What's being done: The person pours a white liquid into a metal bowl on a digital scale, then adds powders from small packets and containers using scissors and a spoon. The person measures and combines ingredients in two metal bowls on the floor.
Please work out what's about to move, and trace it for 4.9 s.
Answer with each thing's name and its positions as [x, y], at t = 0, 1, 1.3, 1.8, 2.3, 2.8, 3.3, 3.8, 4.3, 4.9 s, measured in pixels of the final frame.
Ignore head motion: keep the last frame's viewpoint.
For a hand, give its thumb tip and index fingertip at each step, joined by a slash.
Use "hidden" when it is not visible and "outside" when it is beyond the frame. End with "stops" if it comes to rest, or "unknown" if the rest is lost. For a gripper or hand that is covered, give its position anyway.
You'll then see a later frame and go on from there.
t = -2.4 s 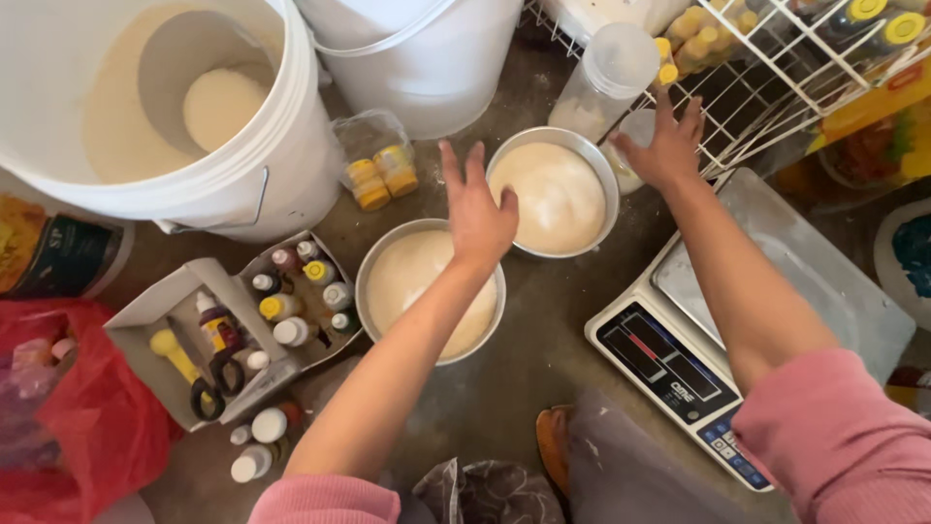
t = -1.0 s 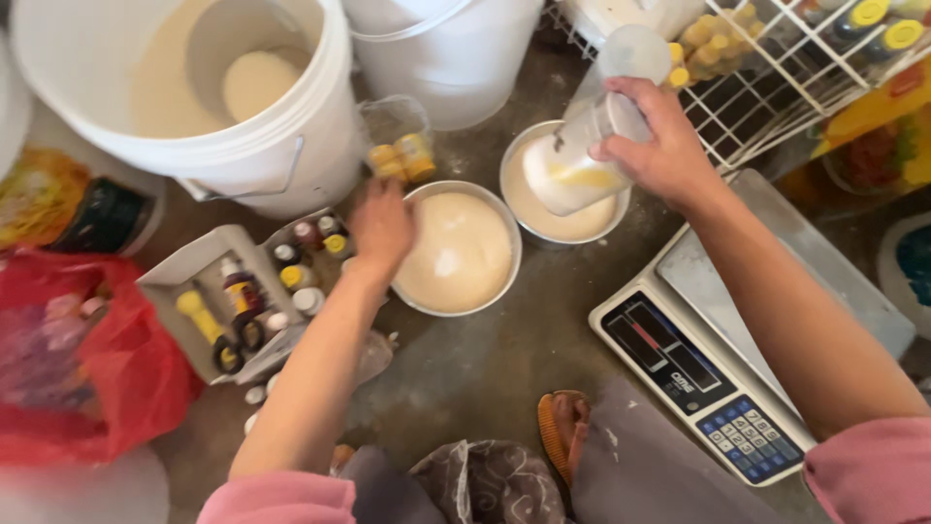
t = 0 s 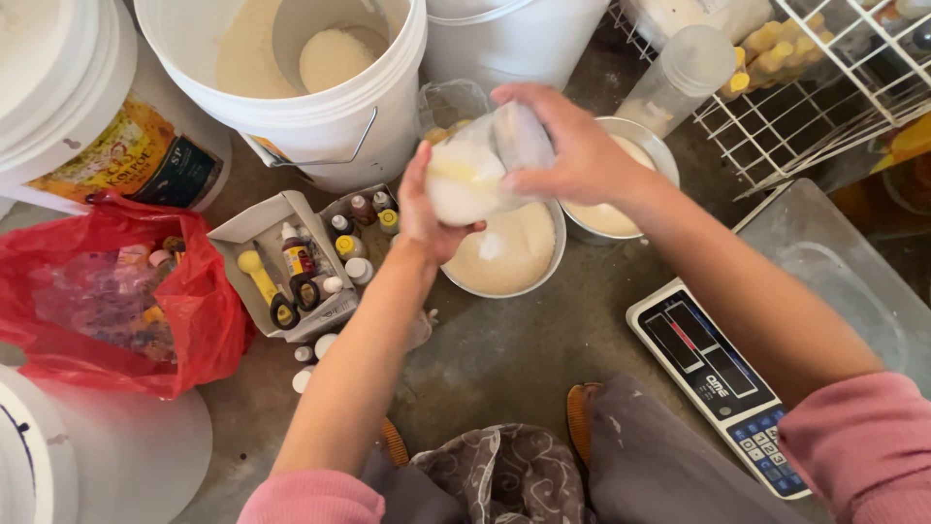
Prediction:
short clear jar of white powder: [477, 172] [432, 180] [438, 201] [431, 211] [434, 210] [434, 208] [428, 209] [426, 207] [421, 212] [466, 202]
translucent short jar lid: [527, 138] [406, 128] [408, 147] [405, 157] [408, 155] [409, 150] [405, 153] [403, 153] [399, 161] [450, 146]
yellow plastic measuring spoon: [460, 170] [458, 166] [484, 189] [485, 199] [494, 203] [498, 201] [504, 198] [510, 197] [510, 203] [547, 190]
left hand: [420, 146]/[464, 153] [363, 164]/[412, 159] [373, 184]/[411, 170] [362, 197]/[405, 185] [371, 191]/[412, 179] [371, 187]/[408, 172] [368, 185]/[408, 176] [366, 181]/[406, 176] [358, 189]/[400, 187] [404, 176]/[445, 176]
right hand: [518, 166]/[515, 84] [488, 169]/[500, 159] [506, 179]/[520, 177] [521, 188]/[533, 185] [534, 192]/[548, 188] [536, 189]/[548, 185] [547, 187]/[557, 183] [554, 186]/[567, 180] [553, 191]/[564, 186] [590, 182]/[603, 178]

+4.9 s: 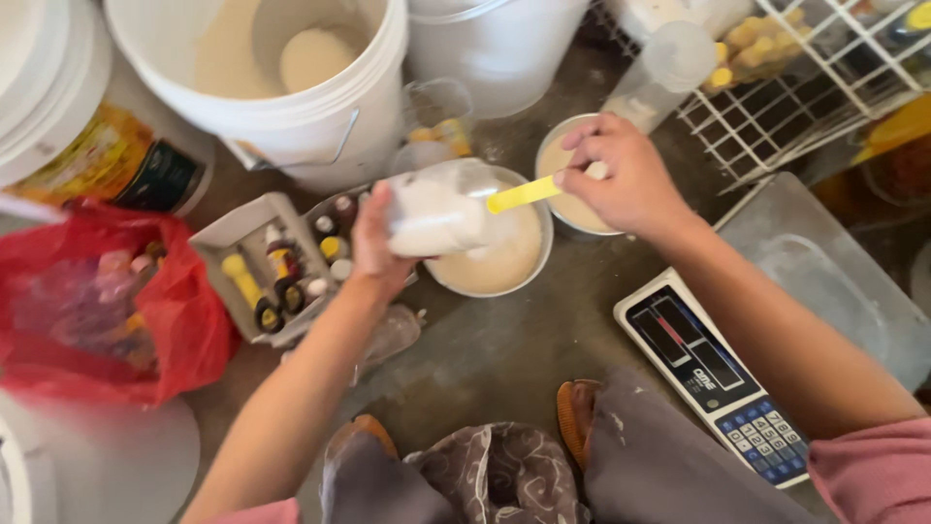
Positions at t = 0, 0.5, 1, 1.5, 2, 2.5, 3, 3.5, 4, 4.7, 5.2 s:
short clear jar of white powder: [442, 210] [519, 179] [518, 169] [518, 163] [516, 159] [514, 157] [511, 159] [507, 161] [569, 159] [538, 141] [648, 159]
translucent short jar lid: [422, 154] [496, 132] [500, 117] [498, 111] [496, 106] [495, 104] [492, 104] [488, 107] [524, 110] [581, 114] [701, 117]
yellow plastic measuring spoon: [522, 194] [617, 166] [633, 160] [627, 162] [629, 156] [634, 160] [637, 162] [625, 171] [551, 188] [517, 161] [632, 180]
left hand: [378, 187]/[419, 184] [464, 154]/[497, 160] [468, 143]/[492, 144] [470, 139]/[494, 142] [469, 133]/[496, 135] [465, 132]/[486, 127] [466, 136]/[482, 126] [457, 139]/[475, 133] [497, 144]/[557, 142] [474, 128]/[510, 133] [588, 160]/[560, 135]
right hand: [564, 183]/[577, 179] [664, 167]/[675, 163] [679, 163]/[690, 158] [675, 163]/[683, 157] [673, 160]/[684, 154] [674, 162]/[682, 155] [675, 163]/[679, 159] [665, 164]/[665, 160] [640, 117]/[602, 115] [602, 128]/[596, 97] [672, 131]/[684, 93]

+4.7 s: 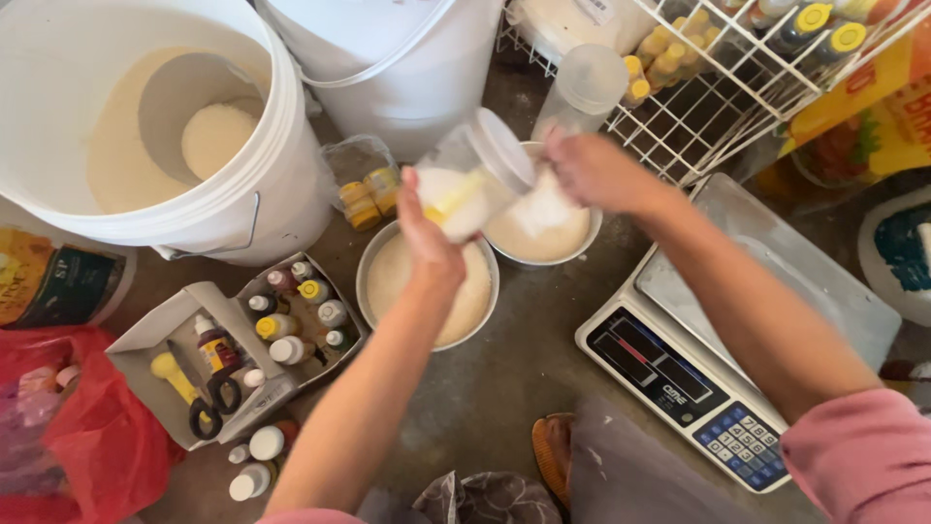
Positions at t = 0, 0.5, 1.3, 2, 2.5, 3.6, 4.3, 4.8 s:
short clear jar of white powder: [468, 178] [581, 180] [603, 180] stops
translucent short jar lid: [502, 150] [619, 137] [613, 169] stops
yellow plastic measuring spoon: [454, 198] [570, 199] [578, 195] stops
tall clear plastic container: [579, 95] [579, 95] [579, 95] [548, 91] [460, 76] [353, 257] [361, 295] [348, 336]
whitish tall container lid: [592, 76] [592, 76] [592, 76] [566, 58] [509, 23] hidden [270, 236] [234, 272]
left hand: [403, 174]/[443, 171] [522, 188]/[493, 166] [434, 244]/[442, 228] [386, 248]/[396, 234] [457, 203]/[417, 152] [255, 217]/[333, 199] [285, 247]/[322, 198] [292, 279]/[308, 217]
right hand: [528, 157]/[521, 125] [597, 151]/[606, 110] [588, 178]/[594, 171] [575, 107]/[604, 61] [588, 72]/[609, 20] [488, 189]/[450, 93] [533, 223]/[524, 218] [428, 307]/[429, 288]

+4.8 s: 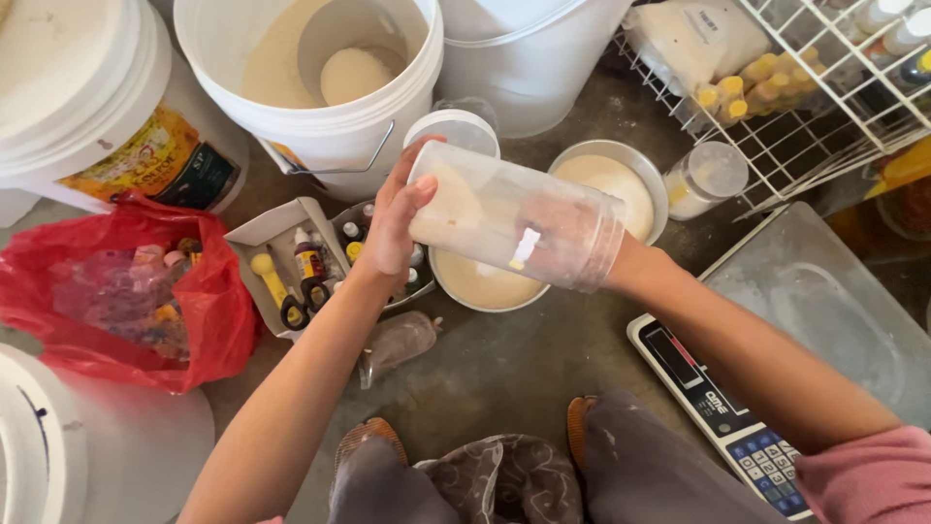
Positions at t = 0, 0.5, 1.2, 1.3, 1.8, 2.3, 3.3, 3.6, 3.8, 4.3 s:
tall clear plastic container: [515, 215] [497, 220] [481, 216] [475, 212] [413, 225] [415, 223] [403, 216] [480, 228] [402, 216] [462, 226]
whitish tall container lid: [452, 132] [429, 150] [406, 168] [401, 166] [357, 182] [356, 179] [339, 173] [414, 170] [336, 172] [397, 172]
metal spoon: hidden hidden hidden [577, 198] [541, 209] [532, 215] [528, 211] [530, 214] [531, 217] hidden
left hand: [428, 187]/[443, 142] [393, 169]/[429, 170] [396, 174]/[422, 188] [385, 175]/[414, 191] [322, 197]/[364, 200] [327, 200]/[353, 201] [310, 193]/[345, 192] [389, 193]/[414, 197] [310, 191]/[345, 191] [369, 196]/[398, 198]
right hand: [522, 253]/[526, 237] [537, 231]/[539, 214] [533, 207]/[521, 207] [549, 199]/[535, 203] [542, 220]/[523, 212] [567, 204]/[549, 206] [539, 223]/[521, 211] [518, 221]/[505, 219] [553, 214]/[536, 211] [524, 219]/[511, 220]

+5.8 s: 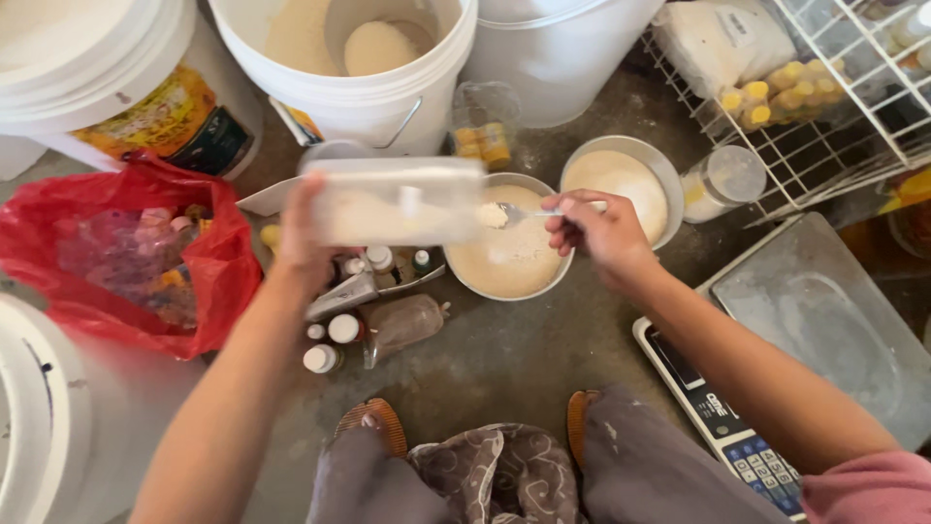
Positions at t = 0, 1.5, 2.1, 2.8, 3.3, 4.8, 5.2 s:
tall clear plastic container: [399, 202] [625, 200] [616, 200] [619, 199] [586, 182] [607, 191] [534, 162]
whitish tall container lid: [337, 154] [591, 128] [585, 130] [585, 124] [554, 118] [576, 118] [503, 105]
metal spoon: [535, 213] [607, 204] [590, 196] [586, 196] hidden [591, 181] [673, 197]
left hand: [313, 174]/[352, 177] [558, 151]/[564, 161] [546, 154]/[559, 166] [551, 149]/[558, 158] [517, 138]/[527, 149] [538, 141]/[550, 151] [468, 129]/[488, 141]
right hand: [567, 208]/[547, 209] [658, 203]/[648, 204] [634, 204]/[623, 207] [637, 198]/[618, 191] [656, 195]/[639, 186] [639, 206]/[624, 193] [711, 198]/[690, 193]

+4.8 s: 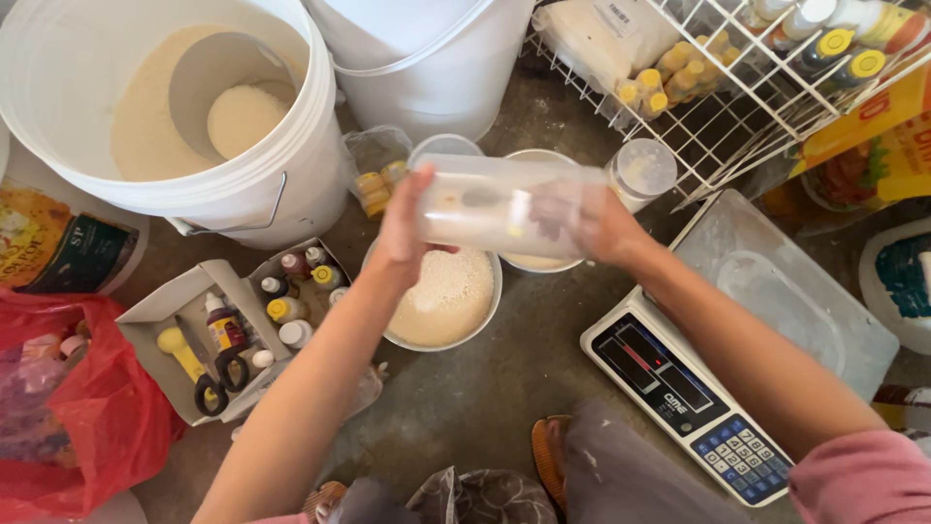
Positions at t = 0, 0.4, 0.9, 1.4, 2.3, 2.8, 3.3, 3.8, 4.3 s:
tall clear plastic container: [509, 207] [431, 192] [491, 190] [479, 205] [544, 303] [536, 303] [577, 324] [557, 307] [555, 328]
whitish tall container lid: [445, 150] [366, 152] [449, 157] [557, 163] [564, 292] [697, 259] [707, 302] [707, 302] hidden
metal spoon: [495, 198] [581, 195] [517, 214] [438, 237] [495, 289] [522, 314] [544, 302] [566, 290] [574, 286]
left hand: [422, 174]/[446, 175] [346, 178]/[380, 179] [387, 200]/[437, 202] [385, 200]/[420, 211] [492, 254]/[489, 238] [519, 348]/[516, 253] [576, 367]/[588, 279] [556, 351]/[542, 260] [568, 297]/[566, 291]
right hand: [546, 214]/[530, 202] [615, 190]/[596, 188] [540, 181]/[536, 132] [570, 194]/[559, 99] [564, 340]/[531, 271] [707, 236]/[680, 216] [588, 331]/[580, 323] [604, 293]/[602, 286] [627, 262]/[619, 275]

